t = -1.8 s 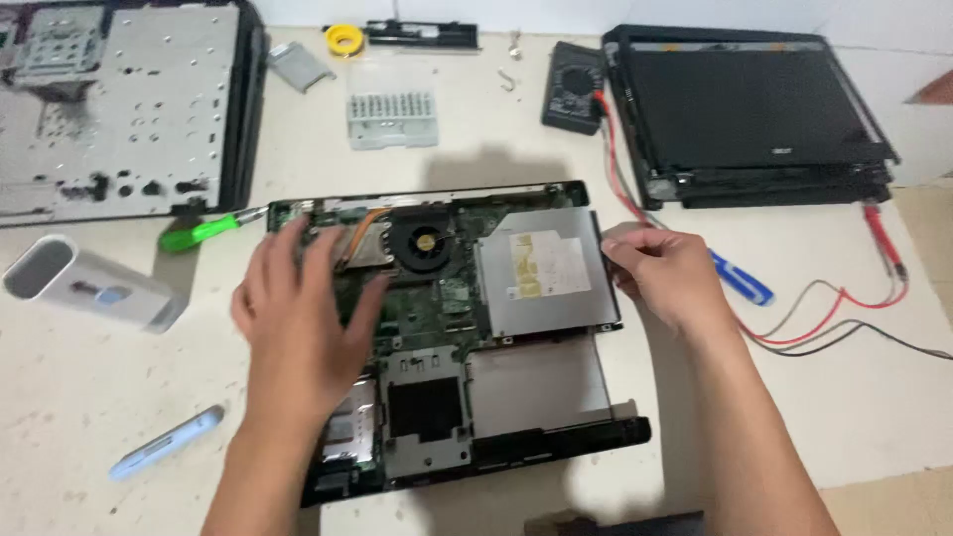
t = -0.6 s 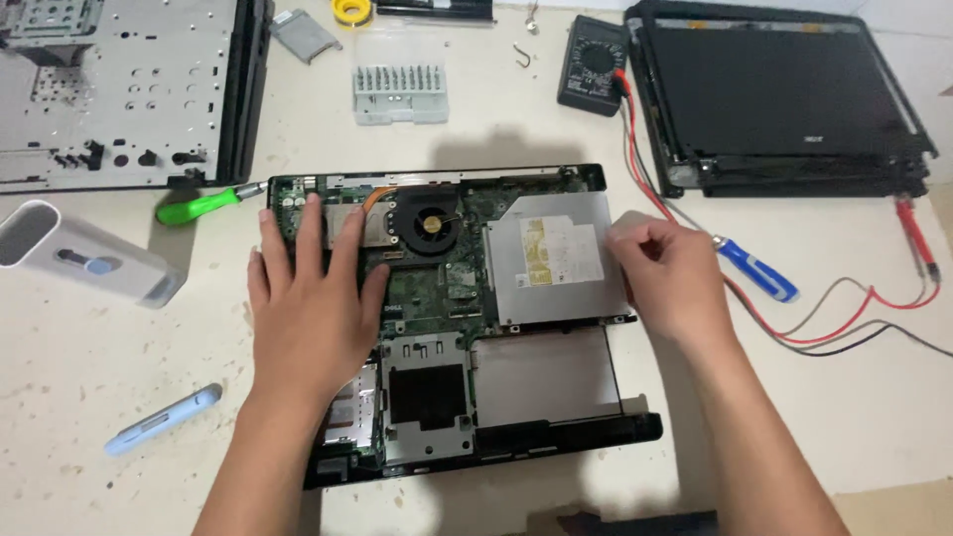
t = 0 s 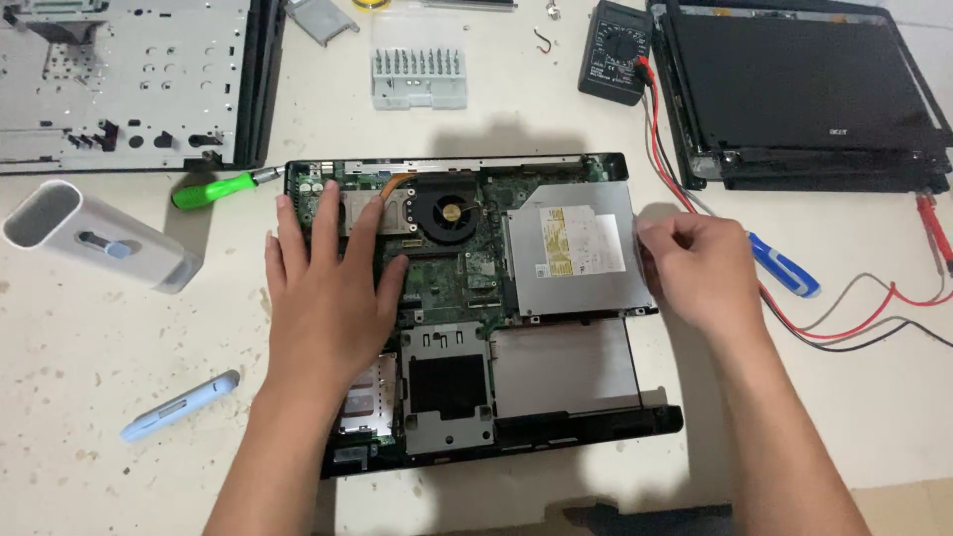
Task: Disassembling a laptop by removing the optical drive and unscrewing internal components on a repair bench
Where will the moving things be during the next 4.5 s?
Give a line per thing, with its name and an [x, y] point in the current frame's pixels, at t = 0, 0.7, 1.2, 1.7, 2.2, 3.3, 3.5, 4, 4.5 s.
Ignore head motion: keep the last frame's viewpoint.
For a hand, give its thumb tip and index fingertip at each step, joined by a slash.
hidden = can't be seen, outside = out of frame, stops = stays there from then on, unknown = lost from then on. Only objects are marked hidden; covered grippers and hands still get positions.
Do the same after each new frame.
silver optical drive casing: [575, 249] [591, 248] [577, 250] [577, 246] [595, 232] [670, 206] [617, 220] [495, 223] [392, 189]
left hand: [401, 262]/[379, 200] [406, 263]/[382, 201] [401, 262]/[379, 202] [402, 262]/[380, 208] [402, 262]/[380, 204] [320, 229]/[304, 202] [537, 316]/[530, 248] [445, 244]/[461, 222] [350, 217]/[373, 197]
right hand: [651, 232]/[660, 267] [658, 217]/[663, 260] [626, 239]/[653, 259] [624, 230]/[639, 249] [649, 213]/[655, 198] [689, 184]/[672, 203] [675, 181]/[666, 206] [592, 224]/[590, 221] [677, 183]/[657, 197]

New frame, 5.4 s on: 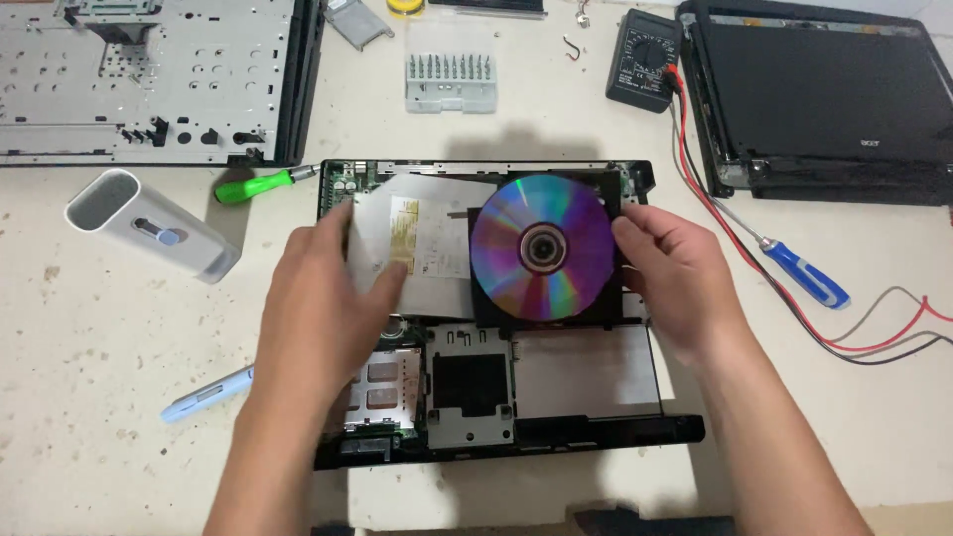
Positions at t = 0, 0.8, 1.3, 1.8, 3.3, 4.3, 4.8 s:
silver optical drive casing: [421, 243] [422, 213] [422, 213] [422, 213] [422, 213] [423, 237] [390, 219]
black optical drive tray: [548, 253] [516, 282] [514, 297] [508, 319] [513, 283] [540, 265] [527, 240]
purple DVD disc: [543, 247] [512, 276] [506, 268] [511, 258] [759, 141] stops
left hand: [399, 268]/[344, 203] [462, 247]/[468, 232] [445, 235]/[459, 228] [439, 234]/[446, 220] [467, 277]/[445, 230] [428, 273]/[382, 196] [463, 259]/[465, 219]
right hand: [615, 226]/[605, 240] [578, 239]/[562, 251] [574, 245]/[553, 254] [584, 256]/[571, 251] [597, 248]/[589, 245] [604, 265]/[605, 216] [582, 278]/[581, 234]

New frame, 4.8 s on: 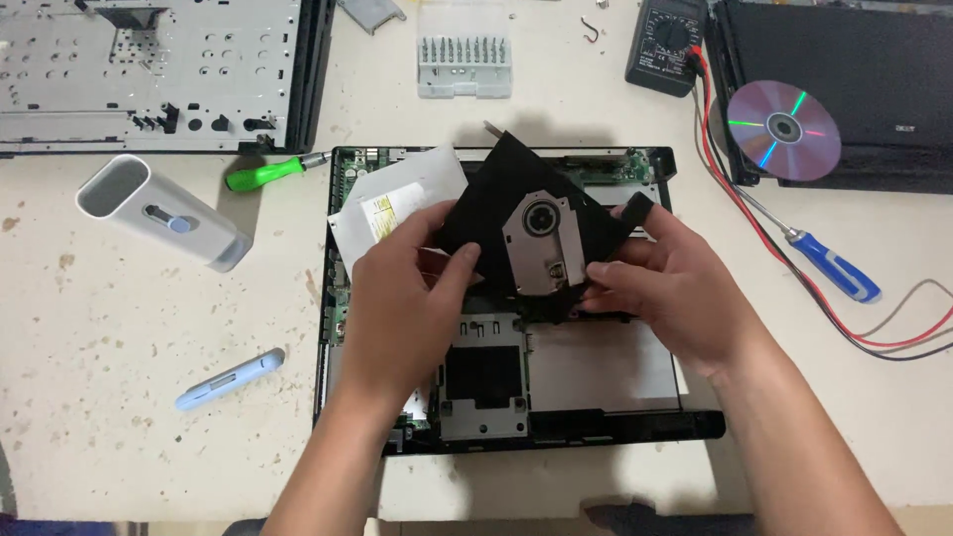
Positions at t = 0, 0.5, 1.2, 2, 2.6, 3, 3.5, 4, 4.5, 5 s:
black optical drive tray: [536, 231] [533, 275] [553, 274] [579, 321] stops
blue-handled screwdriver: [812, 250] [812, 250] [828, 238] [914, 231] [942, 170] [915, 158] [822, 225] [769, 255] [746, 246] [740, 234]
clear plastic screwdriver bit case: [463, 57] [463, 57] [463, 57] [463, 57] [473, 51] [539, 145] [527, 218] [531, 215] [520, 206] [522, 207]
left hand: [470, 250]/[472, 209] [479, 266]/[464, 217] [493, 260]/[480, 224] [474, 110]/[430, 2] [476, 103]/[442, 35] [556, 230]/[505, 125] [542, 302]/[494, 213] [547, 305]/[506, 221] [542, 299]/[482, 217] [542, 303]/[488, 219]
right hand: [593, 271]/[593, 226] [600, 269]/[601, 293] [866, 288]/[883, 261] outside outside outside/[899, 160] [912, 191]/[868, 202] [780, 279]/[739, 282] [758, 276]/[725, 303] [802, 183]/[700, 298]

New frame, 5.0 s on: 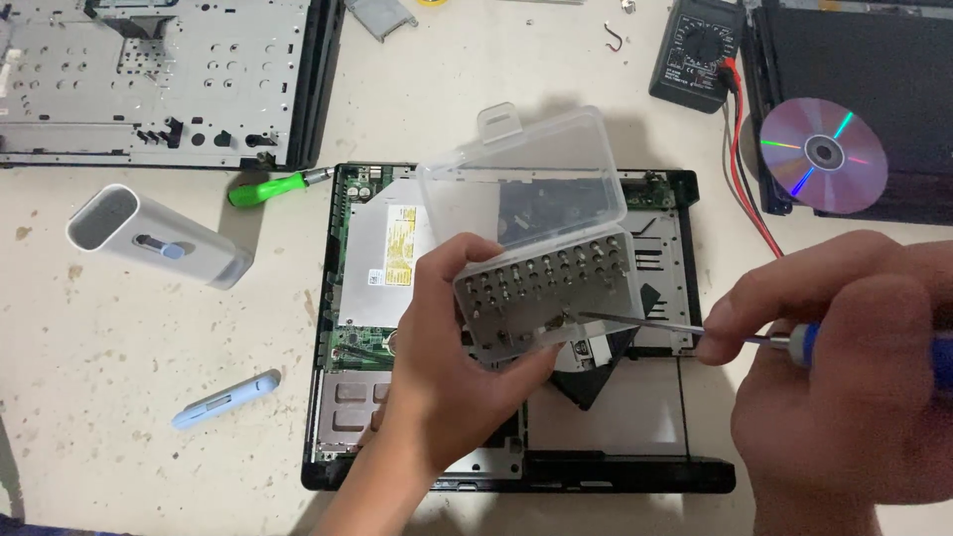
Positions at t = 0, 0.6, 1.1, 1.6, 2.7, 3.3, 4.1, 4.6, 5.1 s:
blue-handled screwdriver: [786, 342] [769, 340] [786, 337] [816, 323] outside outside [859, 319] [815, 329] [809, 340]
clear plastic screwdriver bit case: [535, 241] [537, 243] [536, 241] [536, 241] [547, 100] [525, 107] stops
left hand: [552, 347]/[498, 254] [554, 351]/[500, 254] [555, 352]/[501, 256] [553, 352]/[501, 254] [548, 160]/[525, 73] [584, 132]/[554, 54] [555, 306]/[582, 283] [506, 283]/[512, 277] [526, 301]/[553, 295]
right hand: [865, 261]/[729, 372] [803, 301]/[735, 352] [789, 344]/[756, 355] [838, 333]/[781, 307] outside outside/[930, 246] [947, 282]/[841, 304] [932, 265]/[797, 329] [900, 318]/[776, 314]

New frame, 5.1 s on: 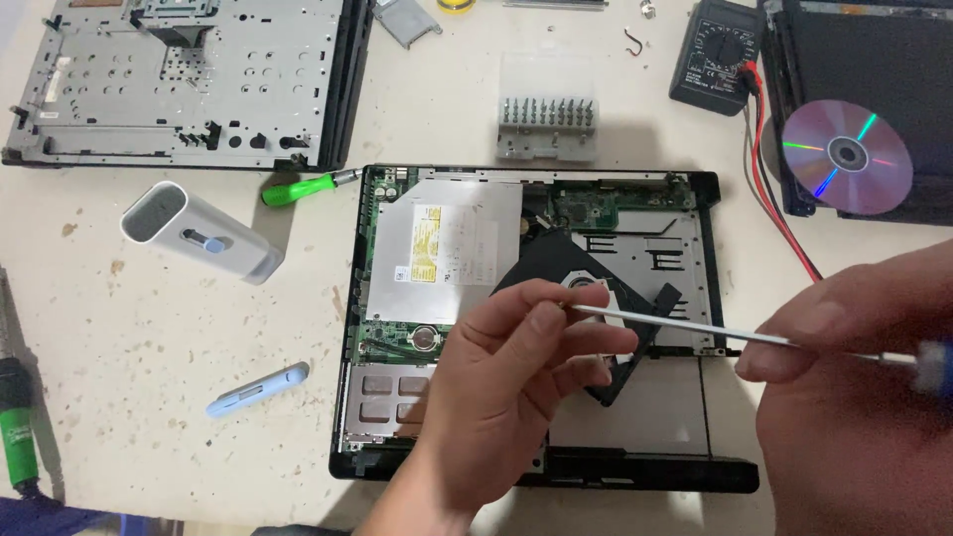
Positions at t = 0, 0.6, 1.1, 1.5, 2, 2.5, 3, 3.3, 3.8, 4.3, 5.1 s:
blue-handled screwdriver: [841, 351] [831, 351] [850, 369] [863, 358] [863, 361] [857, 366] [863, 366] [860, 365] [858, 366] [862, 395] [865, 386]
left hand: [553, 308]/[580, 303] [556, 313]/[578, 302] [565, 324]/[585, 314] [591, 332]/[606, 322] [583, 326]/[598, 315] [582, 329]/[595, 319] [585, 326]/[597, 322] [583, 327]/[597, 320] [581, 327]/[595, 319] [593, 338]/[601, 328] [594, 337]/[601, 327]
right hand: [937, 331]/[807, 325] [888, 296]/[818, 350] outside/[853, 360] outside/[823, 348] outside/[851, 349] [932, 317]/[836, 352] [948, 338]/[832, 339] [948, 331]/[830, 336] [933, 345]/[840, 341] [843, 347]/[830, 386] [952, 371]/[839, 369]

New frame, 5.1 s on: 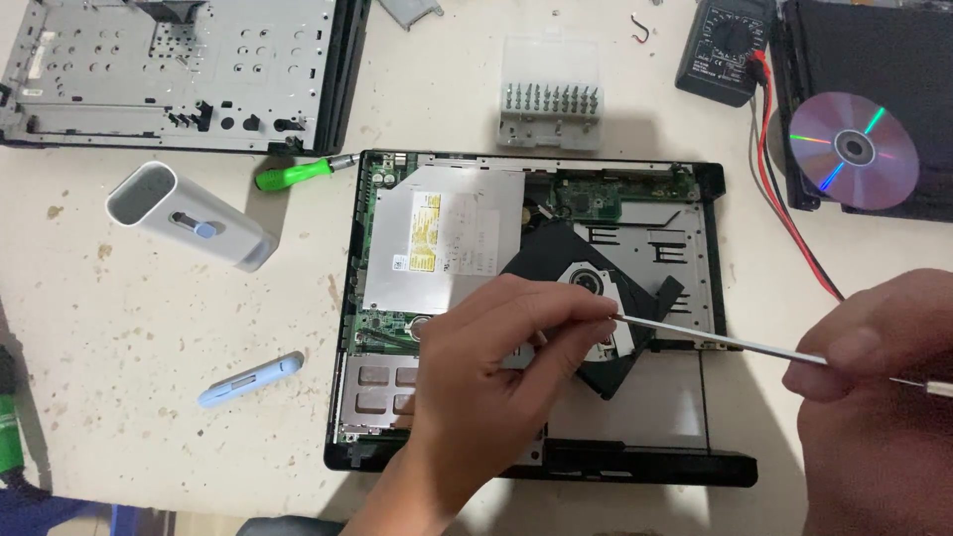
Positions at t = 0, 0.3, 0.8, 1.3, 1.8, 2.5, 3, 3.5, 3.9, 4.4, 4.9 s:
black optical drive tray: [585, 302] [585, 302] [585, 302] [585, 302] [585, 302] [587, 307] [603, 312] [579, 305] stops
blue-handled screwdriver: [871, 374] [874, 374] [874, 374] [874, 376] [872, 375] [884, 349] [900, 347] [883, 329] [843, 294] [765, 280] [751, 277]
left hand: [598, 322]/[607, 312] [604, 326]/[610, 318] [616, 331]/[616, 316] [616, 332]/[616, 320] [619, 332]/[613, 314] [594, 338]/[525, 239] [581, 333]/[544, 243] [540, 283]/[526, 235] [551, 298]/[553, 242] [564, 306]/[556, 248] [563, 307]/[558, 248]
right hand: outside/[844, 357] [856, 306]/[845, 370] [947, 358]/[855, 365] [948, 367]/[855, 358] [904, 356]/[864, 372] [931, 338]/[910, 363] outside [939, 312]/[933, 353] [807, 266]/[770, 288] [713, 214]/[720, 242] [699, 213]/[717, 236]

